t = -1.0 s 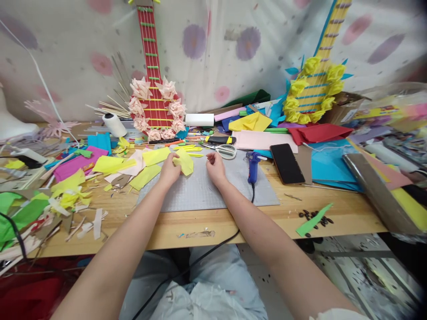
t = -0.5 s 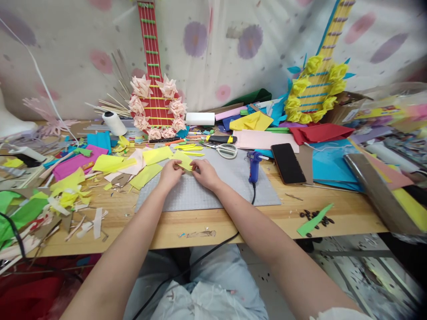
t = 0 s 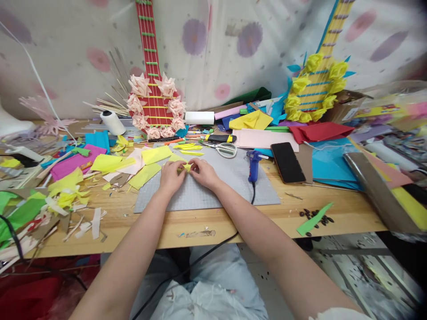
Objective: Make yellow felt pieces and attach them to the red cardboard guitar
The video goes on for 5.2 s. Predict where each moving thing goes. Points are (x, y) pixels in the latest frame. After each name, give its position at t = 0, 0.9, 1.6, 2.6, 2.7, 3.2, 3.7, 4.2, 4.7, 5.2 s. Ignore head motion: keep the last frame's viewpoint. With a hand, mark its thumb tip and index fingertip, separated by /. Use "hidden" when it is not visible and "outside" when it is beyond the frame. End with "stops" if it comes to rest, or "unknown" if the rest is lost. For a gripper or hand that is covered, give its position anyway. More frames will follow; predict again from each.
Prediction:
left hand: (185, 170)/(187, 164) (182, 169)/(181, 163) (181, 171)/(182, 168) (179, 173)/(182, 171) (179, 173)/(182, 171) (177, 174)/(182, 170) (163, 166)/(167, 158) (176, 161)/(182, 153) (181, 165)/(179, 156) (180, 173)/(181, 173)
right hand: (192, 172)/(188, 165) (189, 170)/(188, 164) (190, 169)/(187, 166) (192, 171)/(187, 168) (191, 171)/(187, 168) (191, 171)/(188, 168) (196, 167)/(191, 163) (204, 161)/(200, 157) (194, 170)/(186, 168) (190, 171)/(186, 170)

